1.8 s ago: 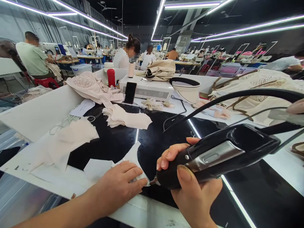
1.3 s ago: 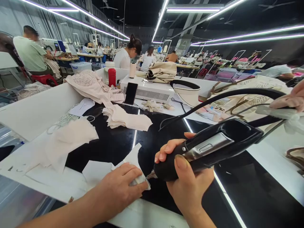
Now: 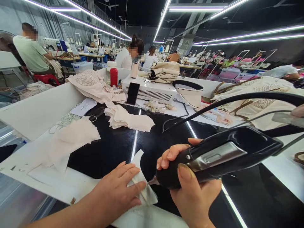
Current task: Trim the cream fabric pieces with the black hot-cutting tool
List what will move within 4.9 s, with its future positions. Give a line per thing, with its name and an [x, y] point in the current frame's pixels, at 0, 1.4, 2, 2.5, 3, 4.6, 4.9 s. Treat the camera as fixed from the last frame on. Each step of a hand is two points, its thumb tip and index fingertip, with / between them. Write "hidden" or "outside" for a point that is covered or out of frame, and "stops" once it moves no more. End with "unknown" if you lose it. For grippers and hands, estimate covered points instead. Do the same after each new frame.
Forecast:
black hot-cutting tool: [218, 156] [200, 146] [202, 148] [188, 140] [178, 135] [223, 128] [223, 128]
cream fabric piece: [140, 181] [143, 184] [140, 187] [140, 187] [140, 188] [139, 153] [135, 117]
left hand: [144, 199]/[145, 183] [148, 202]/[145, 184] [135, 183]/[136, 179] [135, 185]/[138, 179] [135, 185]/[138, 179] [129, 133]/[131, 130] [122, 104]/[120, 106]
right hand: [177, 158]/[189, 141] [167, 148]/[179, 135] [168, 150]/[181, 136] [161, 142]/[174, 131] [155, 136]/[169, 127] unknown

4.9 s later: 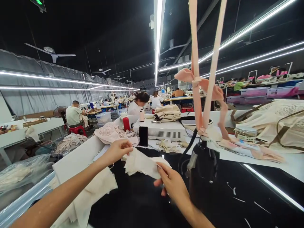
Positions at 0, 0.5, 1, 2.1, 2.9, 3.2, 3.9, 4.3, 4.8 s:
black hot-cutting tool: [203, 166] [203, 166] [203, 166] [203, 166] [203, 166] [203, 166] [203, 166] [203, 166] [212, 175]
cream fabric piece: hidden hidden hidden [96, 188] [97, 186] [93, 188] outside outside outside
left hand: [133, 149]/[132, 151] [128, 163]/[131, 165] [138, 153]/[142, 152] [102, 173]/[101, 168] [93, 178]/[91, 175] [94, 178]/[94, 172] [132, 216]/[137, 196] [152, 205]/[157, 204] outside
right hand: [157, 166]/[151, 164] [160, 165]/[152, 162] [164, 172]/[155, 168] [148, 201]/[134, 196] [145, 211]/[132, 214] [136, 214]/[126, 201] outside outside [215, 220]/[218, 196]

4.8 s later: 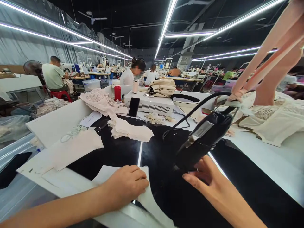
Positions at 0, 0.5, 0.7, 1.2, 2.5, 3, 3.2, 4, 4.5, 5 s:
black hot-cutting tool: [203, 139] [180, 131] [168, 131] [168, 127] [172, 128] [169, 128] [168, 128] [180, 131] [197, 141] [197, 137]
cream fabric piece: [140, 190] [140, 198] [139, 198] [135, 197] [134, 197] [133, 197] [133, 197] [125, 173] [117, 170] [116, 169]
left hand: [143, 185]/[144, 186] [157, 199]/[155, 185] [158, 201]/[154, 186] [157, 197]/[155, 186] [155, 195]/[154, 187] [155, 195]/[153, 187] [156, 195]/[153, 186] [135, 171]/[137, 164] [152, 204]/[153, 192] [150, 204]/[151, 187]
right hand: [181, 168]/[186, 154] [167, 136]/[184, 134] [164, 135]/[181, 130] [163, 139]/[180, 126] [164, 139]/[181, 127] [162, 139]/[177, 129] [162, 139]/[176, 129] [168, 140]/[181, 135] [172, 151]/[189, 137] [170, 151]/[185, 146]

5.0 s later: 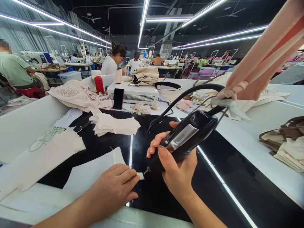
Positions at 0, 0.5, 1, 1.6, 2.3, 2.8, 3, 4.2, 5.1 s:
black hot-cutting tool: [185, 139] [181, 139] [179, 138] [179, 137] [182, 140] [182, 141] [187, 139] [181, 140] [185, 142]
left hand: [140, 195]/[140, 178] [142, 194]/[140, 177] [137, 190]/[138, 174] [133, 186]/[135, 172] [134, 185]/[137, 172] [133, 183]/[136, 172] [133, 183]/[135, 172] [133, 183]/[136, 171] [131, 181]/[134, 176]
right hand: [155, 143]/[169, 136] [151, 141]/[166, 134] [150, 141]/[164, 134] [152, 140]/[165, 131] [153, 142]/[169, 128] [153, 143]/[168, 128] [157, 142]/[172, 126] [153, 142]/[168, 128] [157, 144]/[171, 130]

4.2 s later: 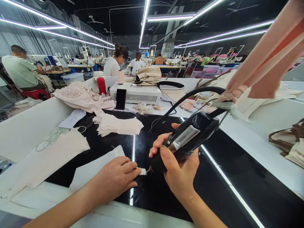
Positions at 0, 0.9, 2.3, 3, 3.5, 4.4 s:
black hot-cutting tool: [187, 141] [192, 143] [197, 146] [195, 142] [177, 138] [193, 142]
cream fabric piece: [106, 163] [109, 164] [108, 172] stops
left hand: [138, 184]/[141, 172] [136, 181]/[138, 176] [131, 173]/[136, 178] [131, 177]/[135, 180] [133, 177]/[137, 179] [131, 176]/[135, 180]
right hand: [158, 142]/[173, 128] [162, 144]/[176, 130] [165, 149]/[178, 132] [163, 143]/[177, 127] [150, 141]/[164, 127] [161, 142]/[174, 128]

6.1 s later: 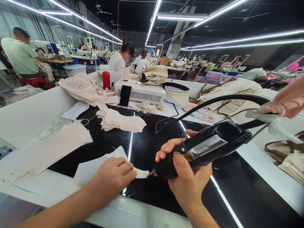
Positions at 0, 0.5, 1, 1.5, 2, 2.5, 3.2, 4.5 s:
black hot-cutting tool: [203, 149] [196, 143] [188, 140] [171, 136] [160, 133] [165, 133] [167, 140] [181, 143]
cream fabric piece: [108, 165] [119, 162] [122, 181] [118, 181] [114, 180] [115, 181] [115, 183] [125, 171]
left hand: [130, 171]/[134, 175] [125, 167]/[129, 167] [123, 172]/[122, 181] [128, 177]/[133, 166] [124, 176]/[131, 166] [124, 175]/[129, 167] [125, 175]/[134, 164] [114, 171]/[124, 176]
right hand: [172, 147]/[187, 132] [168, 142]/[183, 129] [163, 139]/[174, 135] [151, 135]/[159, 133] [142, 136]/[151, 130] [147, 134]/[156, 129] [144, 143]/[152, 139] [155, 143]/[165, 140]

